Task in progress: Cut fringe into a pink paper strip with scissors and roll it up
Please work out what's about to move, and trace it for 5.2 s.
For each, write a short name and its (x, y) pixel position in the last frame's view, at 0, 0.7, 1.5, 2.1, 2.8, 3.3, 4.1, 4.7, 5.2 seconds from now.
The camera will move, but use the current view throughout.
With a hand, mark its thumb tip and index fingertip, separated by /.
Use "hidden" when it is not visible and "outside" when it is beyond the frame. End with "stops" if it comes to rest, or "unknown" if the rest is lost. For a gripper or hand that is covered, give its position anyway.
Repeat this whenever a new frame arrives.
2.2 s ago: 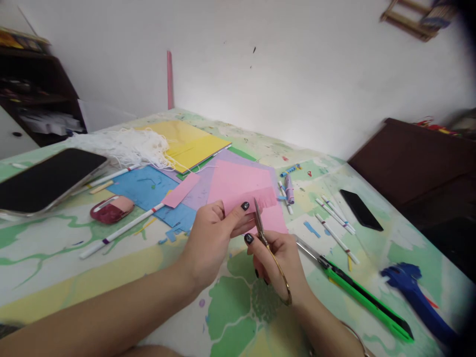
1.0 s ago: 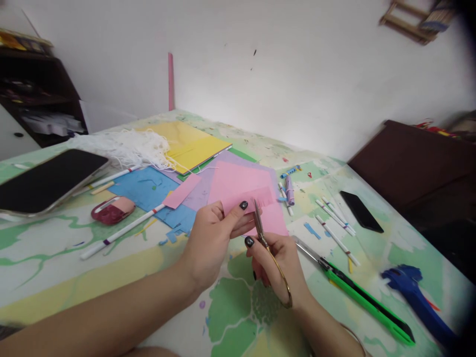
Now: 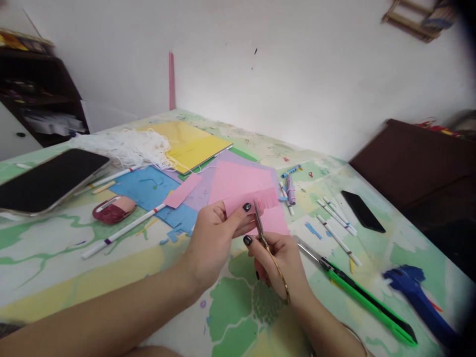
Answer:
pink fringed paper strip: (251, 201) (250, 198) (245, 192) (248, 196) (249, 200) (250, 200) (250, 201) (247, 195) (249, 201)
left hand: (256, 204)/(260, 204) (254, 202)/(258, 200) (247, 194)/(250, 197) (251, 198)/(250, 199) (253, 201)/(253, 199) (254, 202)/(254, 199) (254, 202)/(254, 198) (250, 197)/(252, 196) (253, 201)/(253, 200)

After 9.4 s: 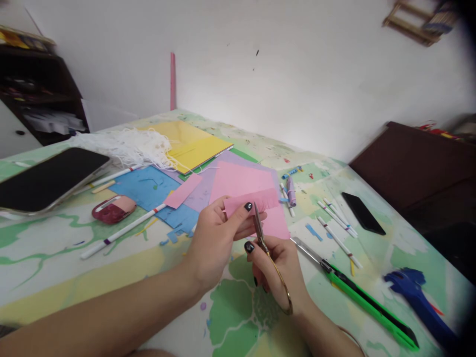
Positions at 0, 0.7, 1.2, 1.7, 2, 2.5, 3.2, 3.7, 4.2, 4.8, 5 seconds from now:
pink fringed paper strip: (251, 201) (250, 202) (250, 202) (251, 201) (251, 202) (251, 202) (249, 198) (256, 207) (268, 213) (250, 191) (248, 193)
gold-handled scissors: (266, 249) (265, 250) (264, 249) (265, 248) (265, 248) (264, 249) (262, 250) (295, 232) (306, 228) (285, 246) (278, 250)
left hand: (254, 202)/(254, 200) (254, 203)/(252, 202) (254, 202)/(254, 203) (255, 202)/(256, 202) (255, 203)/(258, 203) (255, 203)/(258, 203) (252, 198)/(253, 198) (259, 204)/(261, 208) (264, 211)/(269, 215) (249, 195)/(250, 198) (249, 195)/(249, 197)
right hand: (245, 244)/(251, 266) (244, 246)/(251, 264) (244, 240)/(250, 264) (245, 241)/(250, 264) (246, 239)/(251, 265) (245, 238)/(251, 266) (243, 245)/(253, 269) (283, 219)/(274, 221) (290, 218)/(285, 227) (261, 248)/(269, 262) (255, 257)/(267, 270)

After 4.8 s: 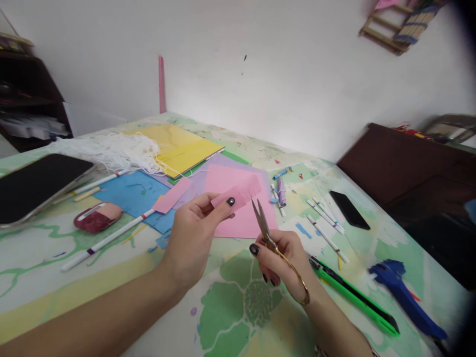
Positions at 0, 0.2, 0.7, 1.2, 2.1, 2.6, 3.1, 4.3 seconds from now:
pink fringed paper strip: (237, 193) (235, 195) (240, 204) (241, 207) (239, 206) stops
gold-handled scissors: (272, 245) (266, 250) (263, 248) stops
left hand: (236, 197)/(237, 200) (236, 197)/(236, 199) (244, 206)/(243, 210) stops
right hand: (249, 249)/(258, 262) (244, 258)/(256, 270) (241, 249)/(254, 267) (243, 244)/(255, 264) (240, 243)/(253, 265) (239, 242)/(253, 264) (236, 244)/(253, 265) (245, 247)/(250, 264)

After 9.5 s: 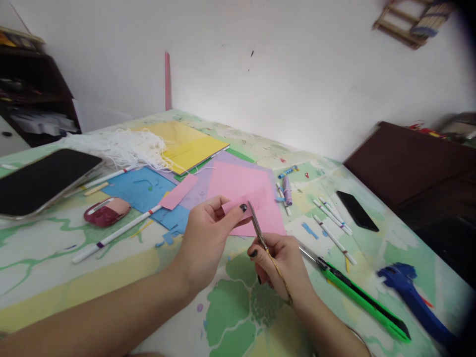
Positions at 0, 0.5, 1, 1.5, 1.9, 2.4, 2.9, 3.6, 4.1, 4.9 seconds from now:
right hand: (241, 247)/(254, 264) (240, 246)/(254, 263) (248, 245)/(254, 262) (249, 242)/(254, 263) (244, 242)/(251, 264) (241, 243)/(251, 262) (248, 243)/(251, 264) (245, 242)/(251, 262) (242, 244)/(252, 264) (241, 248)/(250, 263)

